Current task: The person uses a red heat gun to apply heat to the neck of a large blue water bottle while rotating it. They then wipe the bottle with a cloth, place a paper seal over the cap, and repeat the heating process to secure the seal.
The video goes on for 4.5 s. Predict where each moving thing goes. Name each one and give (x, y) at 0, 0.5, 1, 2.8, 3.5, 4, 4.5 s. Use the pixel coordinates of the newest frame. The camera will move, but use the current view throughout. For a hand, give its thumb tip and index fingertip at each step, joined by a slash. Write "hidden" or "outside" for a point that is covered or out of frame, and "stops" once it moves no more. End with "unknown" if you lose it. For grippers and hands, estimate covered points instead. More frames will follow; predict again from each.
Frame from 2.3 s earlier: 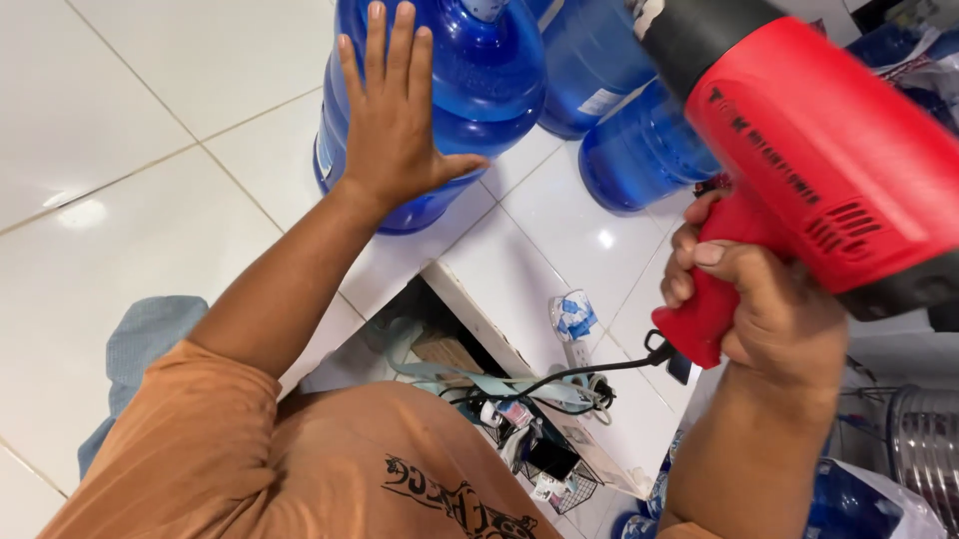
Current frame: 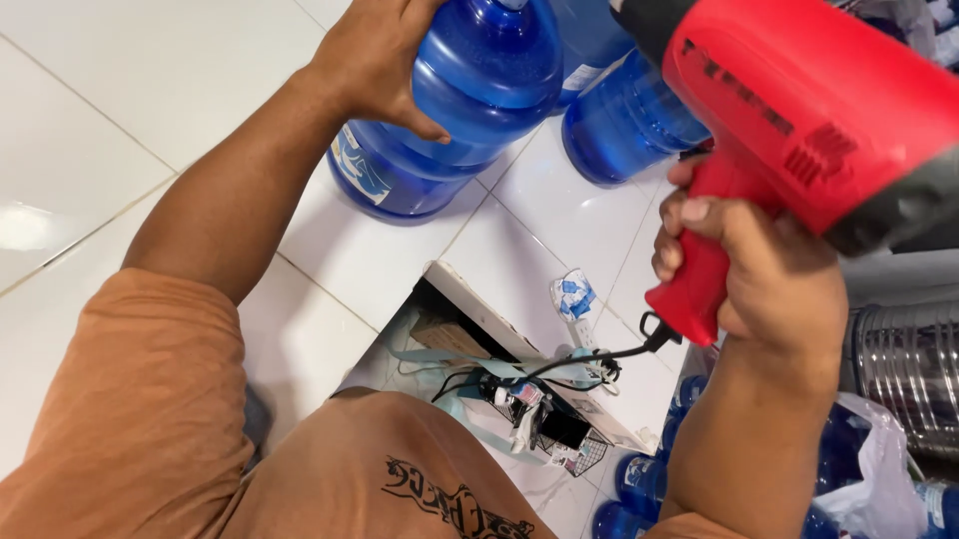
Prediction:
red heat gun: (787, 127) (752, 201) (740, 208) (822, 232) (716, 228) (723, 255) (844, 236)
large blue water bottle: hidden (457, 133) (463, 130) (480, 153) (457, 139) (466, 145) hidden
right hand: (686, 212)/(677, 184) (672, 277)/(666, 249) (669, 278)/(664, 251) (707, 300)/(699, 267) (646, 300)/(643, 270) (648, 321)/(650, 291) (720, 302)/(718, 254)

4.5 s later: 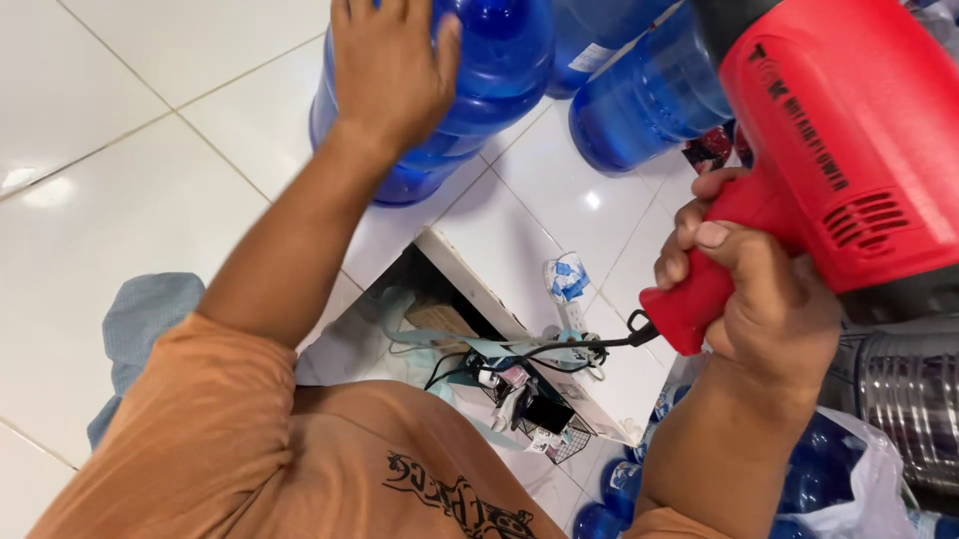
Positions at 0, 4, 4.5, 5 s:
red heat gun: (832, 157) (671, 313) (686, 333) (686, 333)
right hand: (699, 232)/(701, 186) (614, 342)/(642, 350) (566, 496)/(558, 505) outside

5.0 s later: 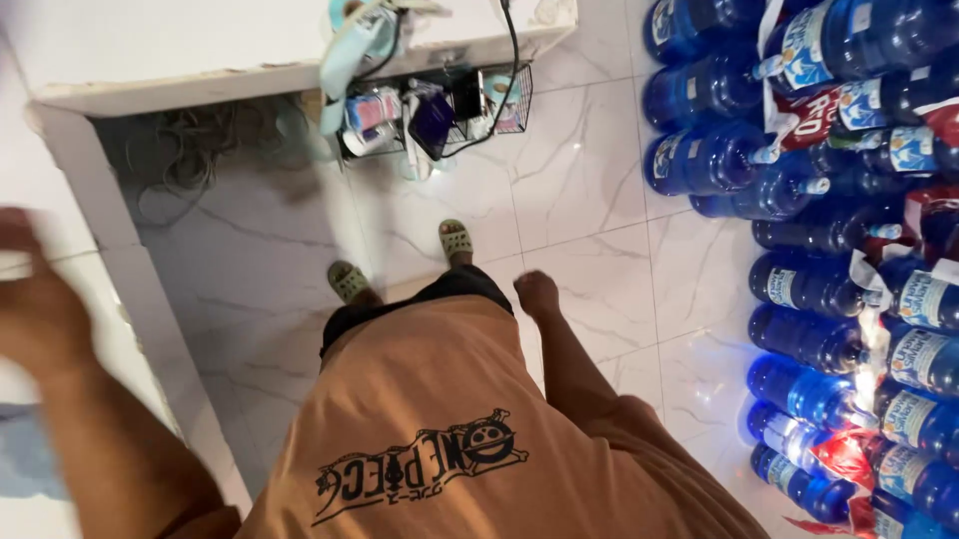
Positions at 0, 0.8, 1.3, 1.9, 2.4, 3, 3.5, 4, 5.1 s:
round white paper seal: hidden (467, 176) (490, 180) (500, 173) (539, 143) outside hidden hidden hidden
pale blue sticker backing strip: hidden (464, 165) (485, 167) (492, 170) (479, 170) hidden hidden hidden hidden
left hand: (110, 231)/(113, 231) (456, 264)/(452, 253) (492, 194)/(492, 195) (494, 189)/(493, 177) (478, 199)/(473, 188) (157, 295)/(136, 264) unknown
right hand: (514, 279)/(518, 284) (473, 178)/(476, 188) (496, 182)/(503, 183) (509, 171)/(505, 168) (543, 139)/(536, 134) outside unknown

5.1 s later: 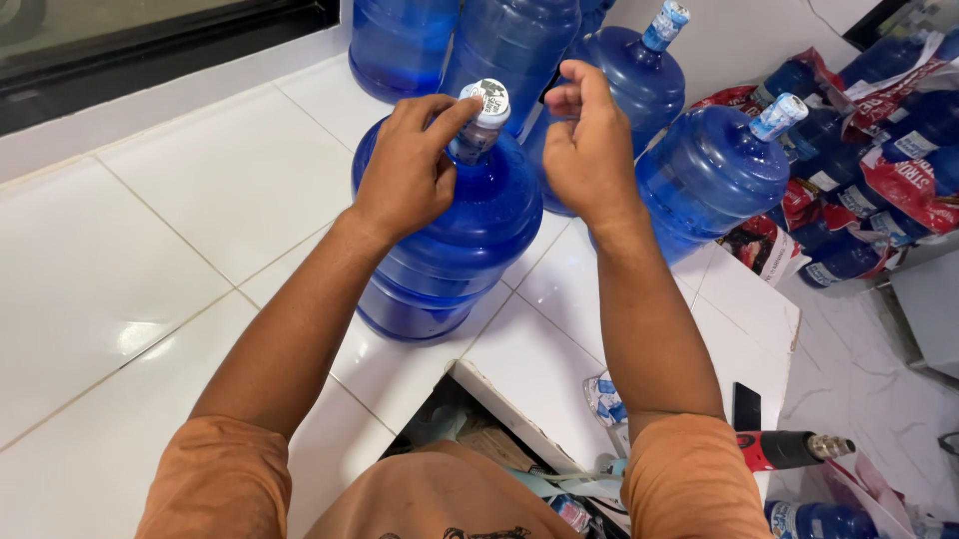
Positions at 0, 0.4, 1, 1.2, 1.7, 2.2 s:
large blue water bottle: (445, 220) (445, 224) (438, 223) (435, 226) (459, 231) (401, 142)
round white paper seal: (484, 99) (484, 104) (492, 112) (495, 115) (499, 119) hidden
left hand: (435, 162)/(474, 101) (431, 166)/(454, 108) (465, 165)/(510, 93) (468, 175)/(498, 77) (426, 292)/(344, 181) (365, 159)/(323, 104)
right hand: (565, 122)/(560, 64) (432, 30)/(440, 38) (529, 148)/(530, 140) (525, 233)/(534, 201) (411, 300)/(453, 257) (358, 187)/(463, 167)

